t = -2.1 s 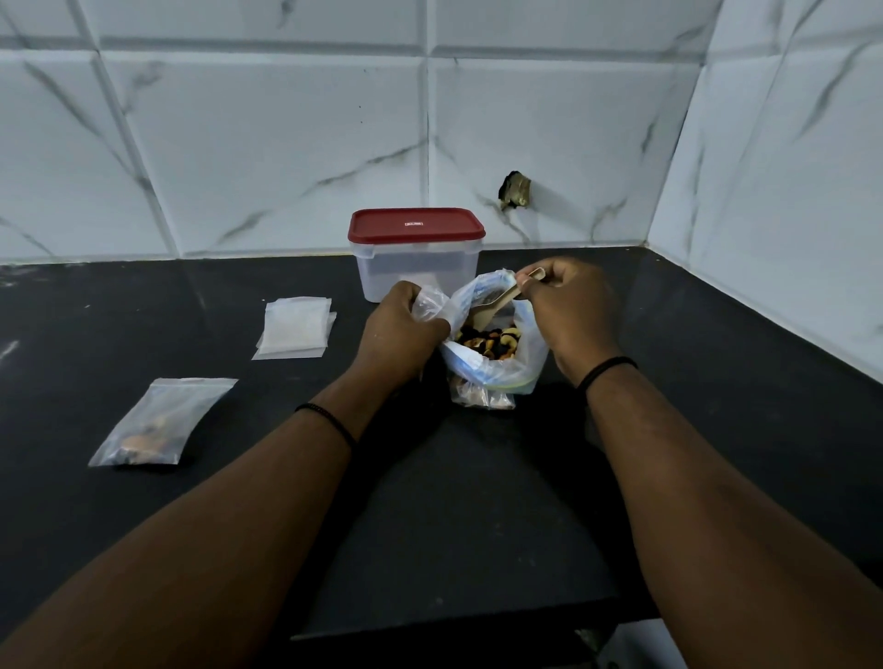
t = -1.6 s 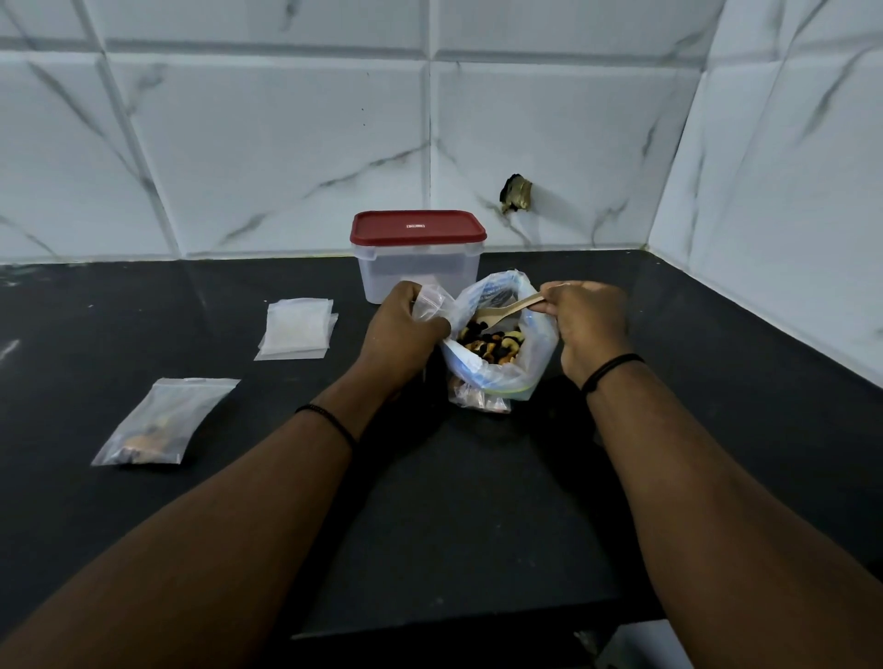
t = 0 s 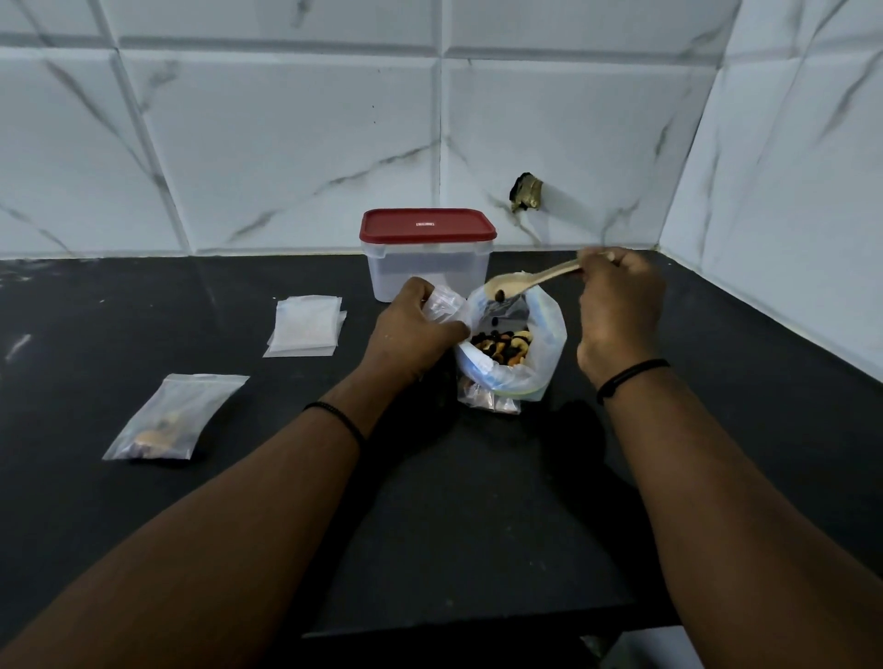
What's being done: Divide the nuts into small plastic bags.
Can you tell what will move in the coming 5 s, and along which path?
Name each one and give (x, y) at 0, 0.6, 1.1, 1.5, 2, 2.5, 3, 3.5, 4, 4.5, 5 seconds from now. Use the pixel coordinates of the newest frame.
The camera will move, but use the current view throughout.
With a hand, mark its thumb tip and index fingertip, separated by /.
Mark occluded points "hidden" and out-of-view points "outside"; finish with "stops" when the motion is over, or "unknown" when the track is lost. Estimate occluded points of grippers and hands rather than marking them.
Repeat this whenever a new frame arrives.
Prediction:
small wooden spoon: (538, 277) (512, 313) (514, 317) (512, 319) (520, 316) (531, 284) (470, 271) (534, 287) (517, 301) (510, 312) (529, 286)
left hand: (469, 325)/(446, 302) (453, 321)/(442, 301) (456, 321)/(444, 298) (453, 316)/(440, 295) (463, 314)/(444, 289) (467, 314)/(443, 286) (465, 311)/(439, 288) (472, 330)/(447, 307) (463, 325)/(442, 300) stops
right hand: (586, 254)/(578, 259) (542, 290)/(528, 298) (551, 301)/(542, 309) (551, 296)/(549, 301) (565, 294)/(558, 297) (580, 264)/(579, 270) (495, 263)/(485, 258) (554, 260)/(543, 261) (529, 263)/(519, 268) (541, 266)/(529, 270) (552, 266)/(545, 260)

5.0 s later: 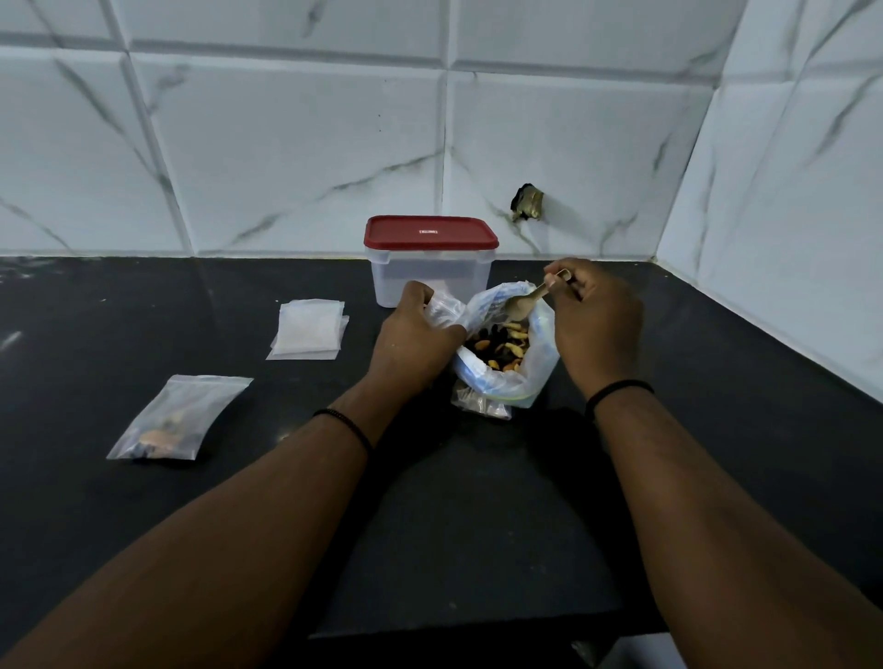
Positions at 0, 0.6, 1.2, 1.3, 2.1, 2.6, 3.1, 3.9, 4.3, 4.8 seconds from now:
small wooden spoon: (533, 295) (517, 322) (520, 282) (503, 280) (537, 277) (514, 308) (510, 320) (508, 284) (467, 274) (537, 287)
right hand: (555, 276)/(548, 270) (554, 300)/(537, 304) (570, 264)/(564, 274) (553, 260)/(545, 262) (584, 250)/(574, 250) (534, 283)/(525, 283) (540, 304)/(530, 303) (556, 263)/(549, 268) (496, 259)/(488, 250) (585, 259)/(574, 269)

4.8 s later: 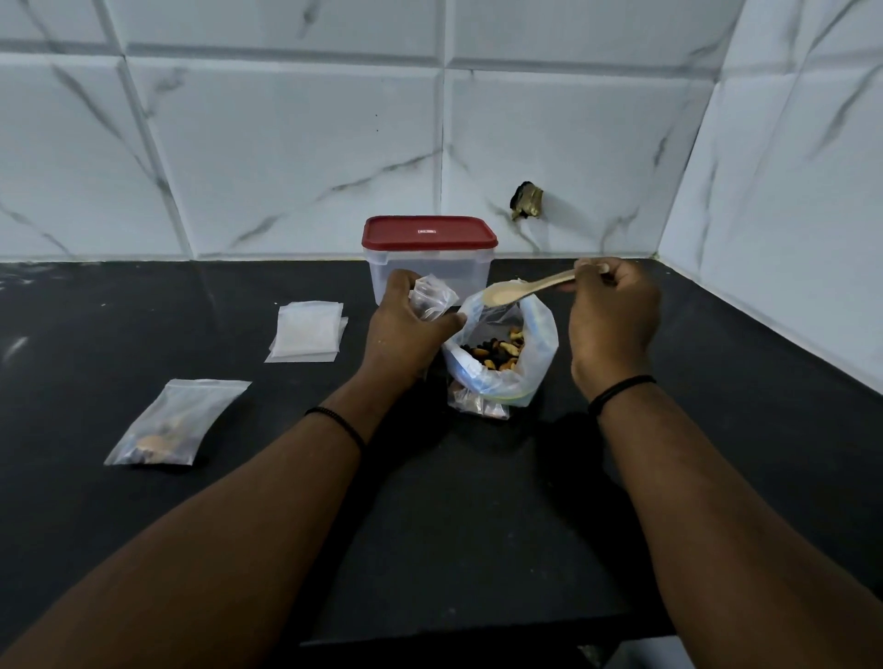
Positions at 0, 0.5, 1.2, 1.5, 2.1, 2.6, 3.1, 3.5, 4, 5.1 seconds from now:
small wooden spoon: (535, 286) (539, 314) stops
white and blue plastic bag of nuts: (499, 352) (499, 352) (511, 335) (526, 347) stops
small clear zip bag: (432, 298) (426, 291) (404, 301) (451, 310) (456, 321) (456, 323) (438, 322) (257, 401) (232, 409) (194, 420)
small clear zip bag: hidden hidden hidden hidden hidden hidden hidden hidden (297, 330) (380, 323)
left hand: (460, 316)/(430, 293) (465, 313)/(420, 278) (383, 285)/(388, 288) (432, 279)/(439, 282) (451, 284)/(453, 289) (452, 288)/(455, 294) (420, 278)/(426, 291) (242, 341)/(240, 344) (213, 365)/(194, 358) (373, 305)/(380, 312)
right hand: (584, 257)/(572, 267) (547, 278)/(553, 281) (502, 337)/(501, 325) (465, 286)/(478, 276) (483, 291)/(485, 294) (478, 291)/(480, 300) (471, 291)/(476, 298) (300, 362)/(302, 372) (309, 344)/(317, 324) (395, 288)/(411, 288)

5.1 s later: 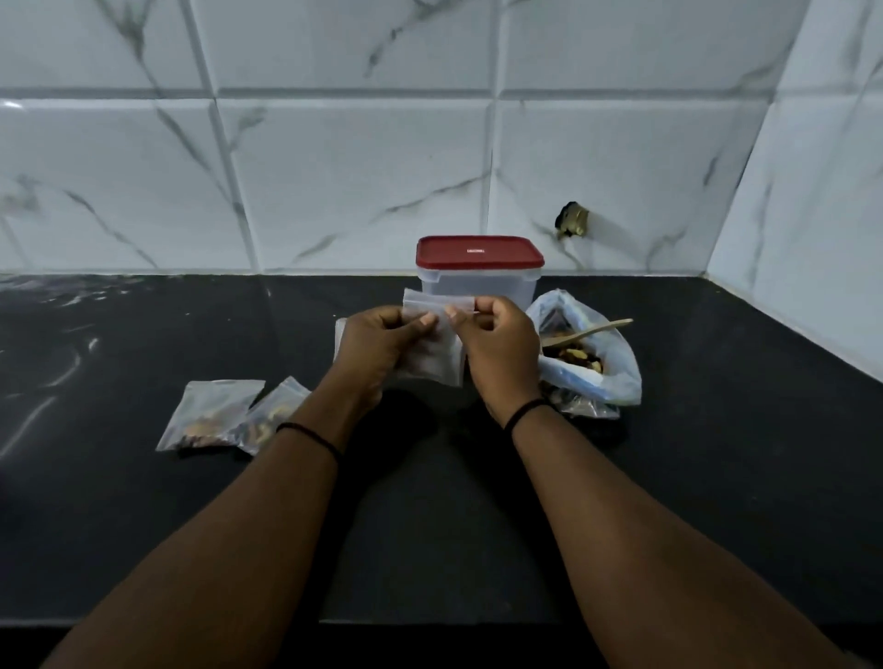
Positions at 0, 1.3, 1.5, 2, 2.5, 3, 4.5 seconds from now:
small clear zip bag: (435, 338) (438, 329) (435, 307) (436, 323) (436, 331) (422, 327) (525, 332)
left hand: (430, 321)/(435, 328) (426, 322)/(429, 333) (420, 311)/(415, 323) (470, 364)/(436, 278) (456, 354)/(435, 309) (451, 347)/(421, 319) (548, 352)/(521, 331)
right hand: (451, 306)/(465, 306) (464, 317)/(459, 324) (477, 304)/(479, 307) (453, 315)/(447, 328) (429, 320)/(431, 329) (429, 325)/(430, 321) (595, 322)/(595, 317)

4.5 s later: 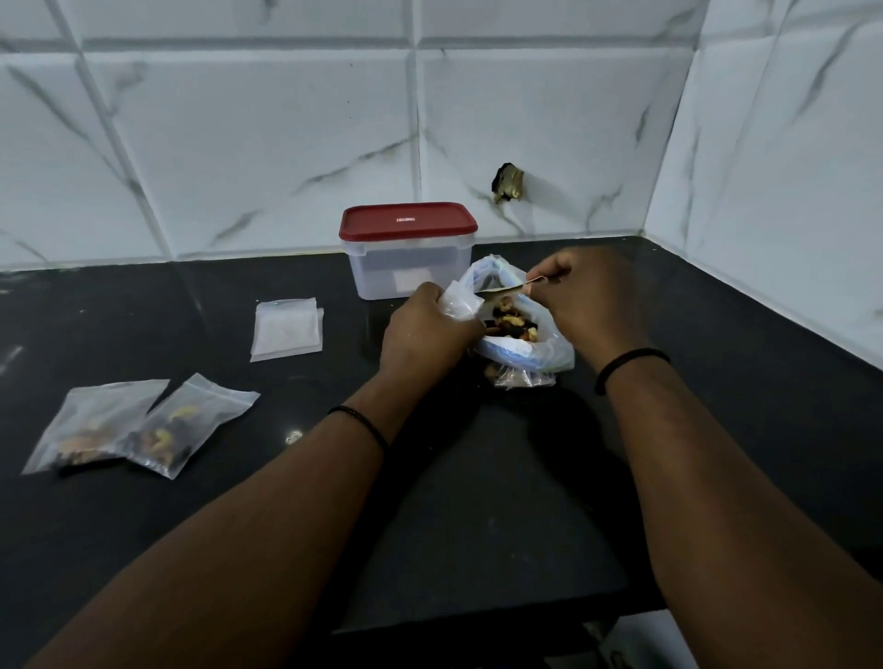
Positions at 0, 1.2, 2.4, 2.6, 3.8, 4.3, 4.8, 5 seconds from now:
small wooden spoon: (512, 288) (505, 304) (526, 292) (519, 270) (501, 294) (497, 309) (511, 311) (514, 311)
small clear zip bag: (459, 302) (449, 301) (426, 290) (424, 290) (430, 298) stops
left hand: (482, 321)/(454, 302) (468, 317)/(443, 297) (453, 301)/(423, 276) (454, 303)/(421, 276) (454, 319)/(435, 294) (452, 314)/(434, 292) (452, 313)/(431, 283) (453, 309)/(428, 279)
right hand: (528, 286)/(528, 280) (526, 291)/(539, 304) (565, 279)/(570, 286) (562, 254)/(567, 269) (514, 294)/(518, 294) (527, 304)/(527, 305) (553, 279)/(545, 310) (557, 290)/(551, 302)

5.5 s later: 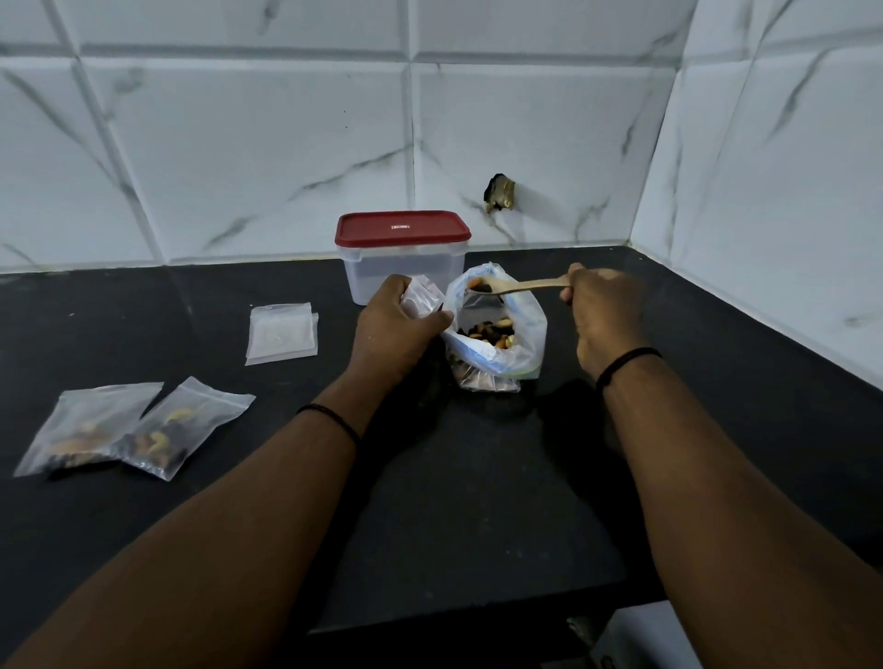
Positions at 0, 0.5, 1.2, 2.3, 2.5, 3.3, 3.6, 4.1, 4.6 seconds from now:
small wooden spoon: (521, 286) (462, 277) (520, 298) (511, 309) (514, 295) (454, 271) (515, 272) (507, 321) (511, 300)
left hand: (448, 308)/(422, 284) (447, 305)/(422, 283) (458, 316)/(431, 293) (449, 315)/(428, 290) (448, 310)/(424, 285) (443, 303)/(421, 285) (451, 307)/(424, 290) (455, 318)/(432, 298) (452, 318)/(431, 300)
right hand: (575, 267)/(564, 289) (502, 249)/(499, 263) (540, 281)/(538, 285) (545, 298)/(546, 302) (550, 287)/(553, 291) (486, 280)/(493, 277) (544, 254)/(548, 261) (527, 284)/(535, 296) (526, 286)/(528, 291)

